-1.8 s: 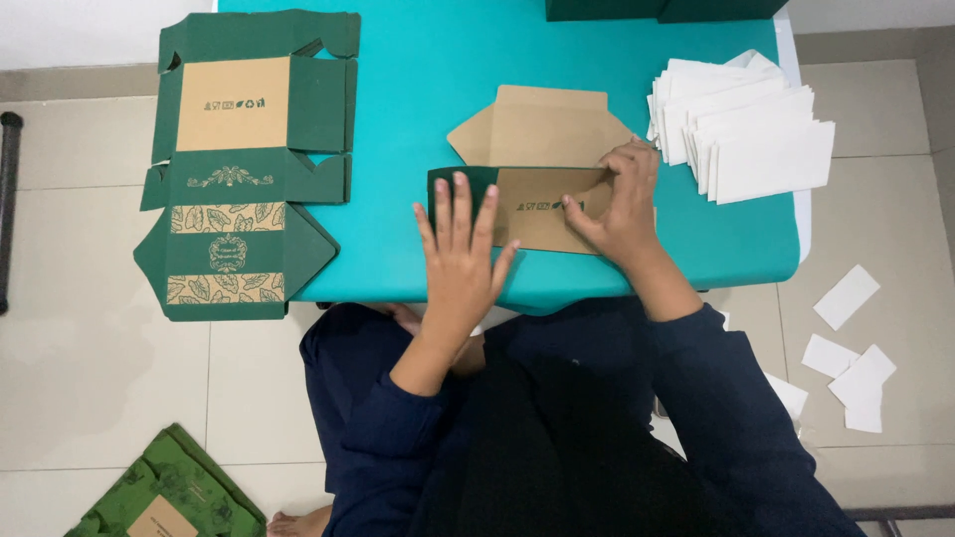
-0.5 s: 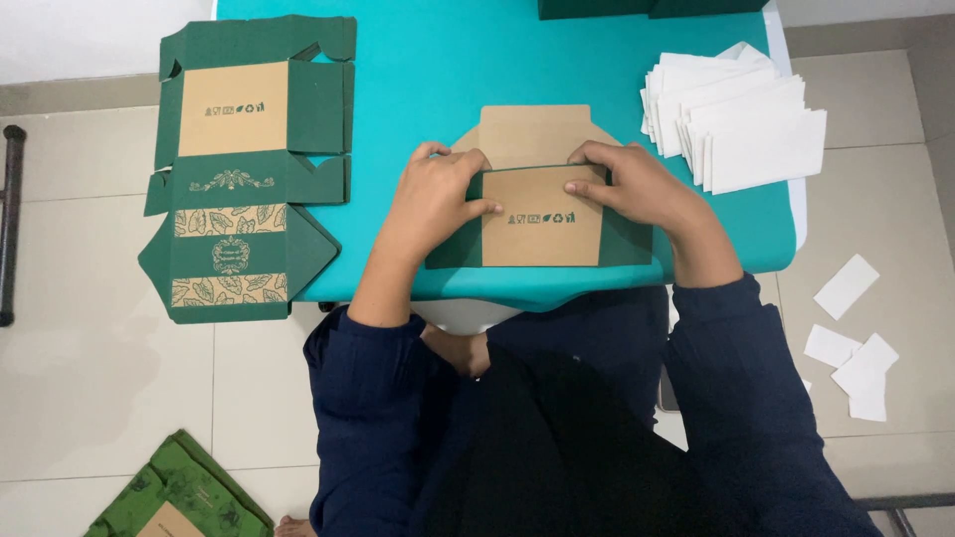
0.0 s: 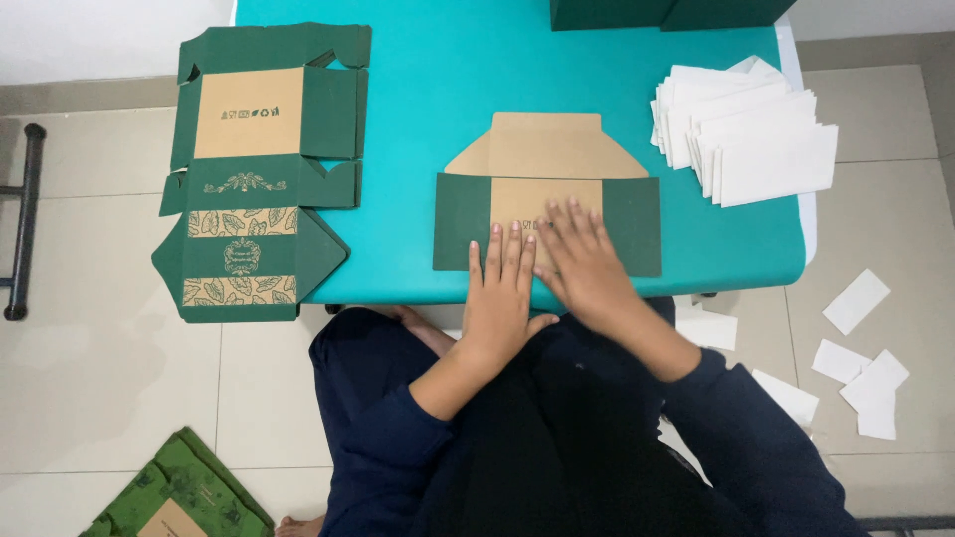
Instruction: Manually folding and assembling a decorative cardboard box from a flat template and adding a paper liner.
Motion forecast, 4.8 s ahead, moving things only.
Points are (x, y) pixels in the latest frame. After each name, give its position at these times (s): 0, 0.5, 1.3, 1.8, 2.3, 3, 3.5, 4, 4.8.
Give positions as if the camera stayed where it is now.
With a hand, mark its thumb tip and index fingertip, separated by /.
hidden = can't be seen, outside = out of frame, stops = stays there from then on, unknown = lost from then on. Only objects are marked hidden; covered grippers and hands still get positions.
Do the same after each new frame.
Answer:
green and brown cardboard box template: (546, 197) (547, 200) (550, 199) (565, 214) (539, 196) (537, 202) (531, 202) (535, 207) (557, 187)
left hand: (553, 320)/(531, 238) (524, 330)/(506, 257) (484, 265)/(443, 220) (483, 274)/(459, 251) (465, 225)/(423, 186) (523, 339)/(511, 273) (532, 325)/(525, 272) (526, 338)/(511, 280) (489, 321)/(482, 265)
right hand: (537, 260)/(542, 217) (542, 309)/(571, 251) (583, 286)/(619, 227) (614, 285)/(635, 250) (551, 296)/(551, 254) (543, 320)/(555, 269) (552, 298)/(590, 275) (573, 329)/(582, 287) (650, 210)/(640, 201)

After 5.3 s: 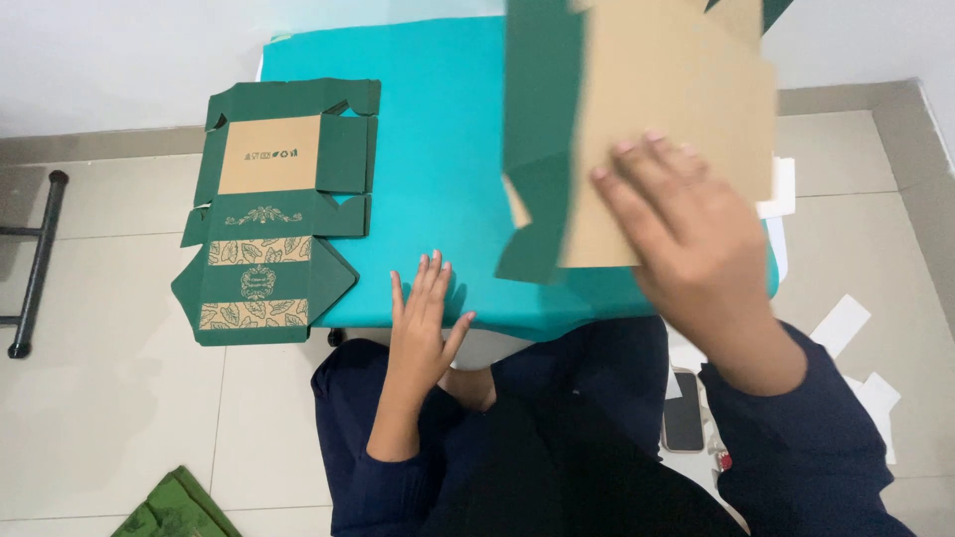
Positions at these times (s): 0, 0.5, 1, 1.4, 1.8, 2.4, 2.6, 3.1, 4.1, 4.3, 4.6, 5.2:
green and brown cardboard box template: (634, 127) (574, 216) (559, 222) (566, 223) (564, 223) (573, 224) (565, 219) (566, 222) (561, 213) (563, 210) stops
left hand: (474, 313)/(446, 261) (442, 290)/(448, 264) (430, 263)/(409, 240) (446, 296)/(442, 266) (446, 286)/(451, 261) (470, 294)/(459, 267) (480, 297)/(464, 265) (487, 300)/(466, 270) (541, 347)/(513, 286) (578, 337)/(557, 269) (582, 336)/(568, 268) (582, 321)/(563, 274)
right hand: (626, 199)/(623, 185) (522, 311)/(522, 266) (501, 329)/(514, 272) (463, 313)/(460, 271) (467, 317)/(462, 276) (543, 262)/(542, 226) (523, 257)/(513, 228) (550, 299)/(539, 271) (581, 267)/(578, 248) (582, 276)/(581, 249) (594, 286)/(579, 269) (601, 291)/(595, 277)

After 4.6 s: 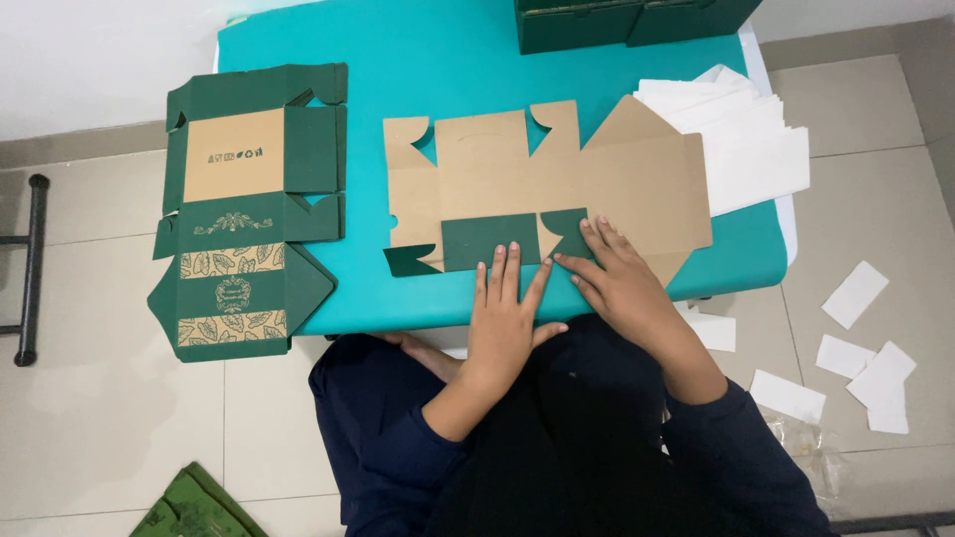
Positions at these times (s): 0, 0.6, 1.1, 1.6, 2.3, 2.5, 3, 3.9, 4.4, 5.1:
green and brown cardboard box template: (546, 195) (543, 197) (542, 197) (523, 204) (511, 208) (512, 211) (508, 210) (517, 200) (474, 175) (465, 171)
left hand: (566, 326)/(546, 257) (566, 310)/(542, 263) (568, 319)/(543, 262) (536, 328)/(519, 268) (571, 354)/(555, 286) (583, 344)/(570, 272) (578, 331)/(567, 270) (582, 317)/(571, 262) (481, 289)/(449, 249) (449, 302)/(445, 296)
right hand: (574, 276)/(558, 257) (582, 281)/(575, 264) (585, 299)/(585, 264) (619, 300)/(614, 278) (606, 259)/(615, 235) (598, 263)/(600, 248) (572, 297)/(573, 269) (678, 248)/(661, 240) (517, 306)/(517, 301) (464, 320)/(448, 296)

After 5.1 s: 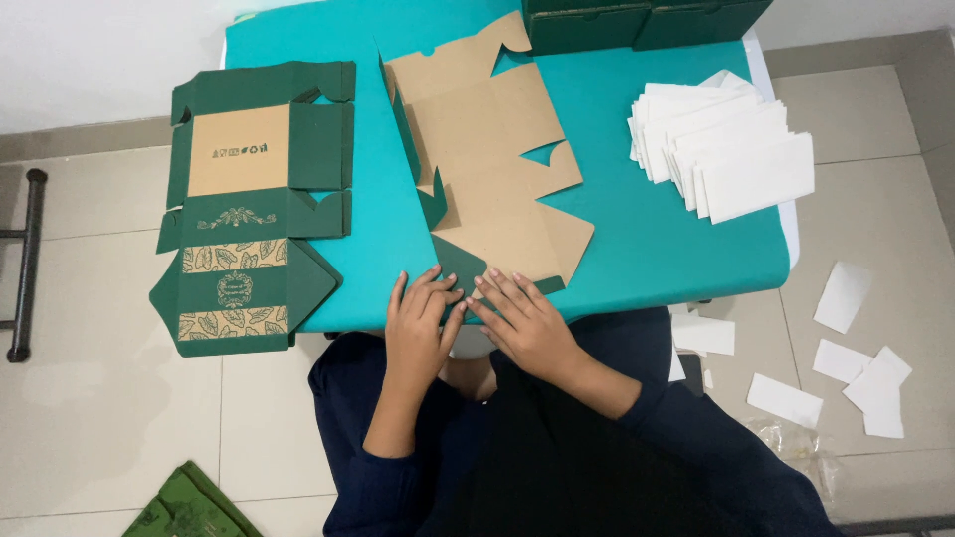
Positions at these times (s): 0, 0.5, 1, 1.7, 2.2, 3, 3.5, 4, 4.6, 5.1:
green and brown cardboard box template: (486, 172) (485, 173) (488, 181) (491, 239) (498, 210) (570, 203) (572, 200) (568, 205) (575, 209) (577, 205)
left hand: (466, 302)/(462, 295) (473, 306)/(467, 297) (540, 327)/(536, 279) (461, 381)/(483, 366) (392, 319)/(407, 313) (440, 276)/(418, 251) (430, 279)/(423, 262) (444, 294)/(437, 276) (469, 297)/(436, 279) (474, 301)/(441, 274)
right hand: (481, 321)/(466, 296) (532, 314)/(532, 278) (576, 285)/(557, 259) (585, 166)/(600, 124) (634, 163)/(621, 150) (616, 261)/(635, 226) (485, 254)/(478, 235) (454, 278)/(444, 261) (489, 305)/(484, 271) (509, 315)/(495, 274)

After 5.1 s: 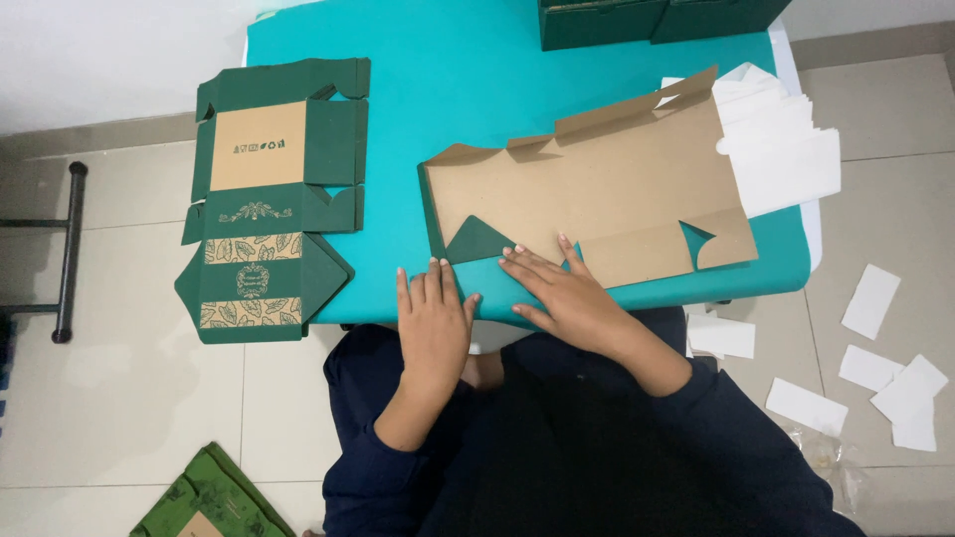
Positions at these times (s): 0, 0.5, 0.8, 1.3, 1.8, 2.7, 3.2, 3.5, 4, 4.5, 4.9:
green and brown cardboard box template: (585, 194) (580, 192) (577, 203) (570, 208) (568, 206) (549, 204) (546, 211) stops
left hand: (480, 290)/(448, 262) (544, 304)/(520, 249) (537, 311)/(515, 255) (547, 312)/(521, 260) (553, 324)/(522, 263) (570, 337)/(544, 267) (587, 337)/(544, 262) (582, 338)/(543, 264) (585, 334)/(570, 264) stops
right hand: (515, 304)/(502, 263) (571, 299)/(560, 249) (549, 265)/(548, 228) (538, 269)/(538, 255) (552, 299)/(551, 261) (576, 248)/(575, 246) (565, 265)/(562, 247) (591, 294)/(588, 272) (594, 318)/(592, 278) (667, 336)/(659, 289) (680, 318)/(663, 294)

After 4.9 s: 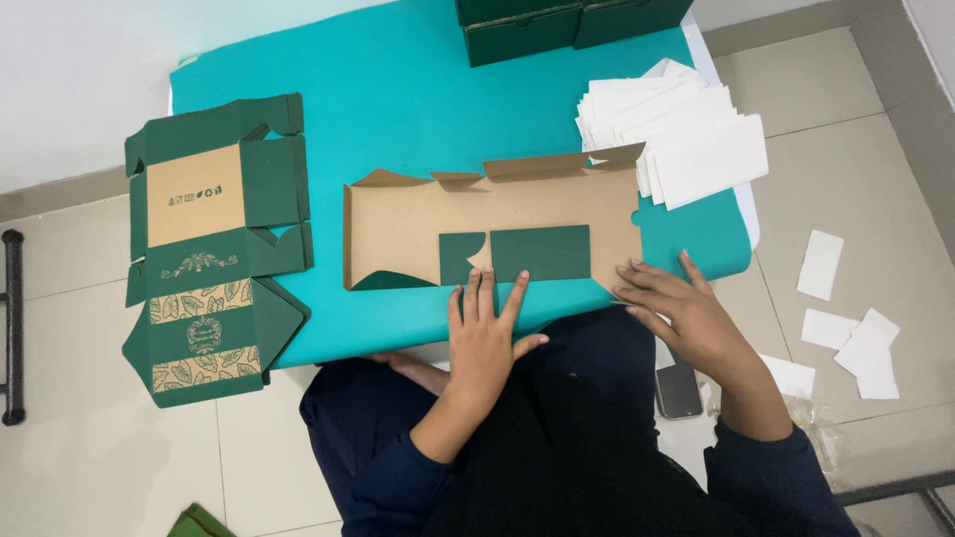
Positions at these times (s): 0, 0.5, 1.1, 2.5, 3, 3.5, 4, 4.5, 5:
green and brown cardboard box template: (491, 221) (492, 221) (493, 218) (445, 171) (440, 172) (435, 175) (437, 175) (429, 168) (433, 165)
left hand: (550, 336)/(525, 271) (549, 335)/(526, 271) (548, 336)/(508, 266) (483, 214)/(482, 210) (484, 217)/(483, 215) (486, 221)/(475, 199) (403, 236)/(399, 227) (466, 217)/(465, 217) (473, 211)/(475, 211)
right hand: (636, 309)/(618, 289) (623, 273)/(656, 224) (641, 275)/(630, 267) (560, 185)/(557, 180) (548, 191)/(534, 183) (524, 209)/(524, 188) (524, 209)/(525, 189) (525, 215)/(525, 194) (527, 217)/(531, 203)

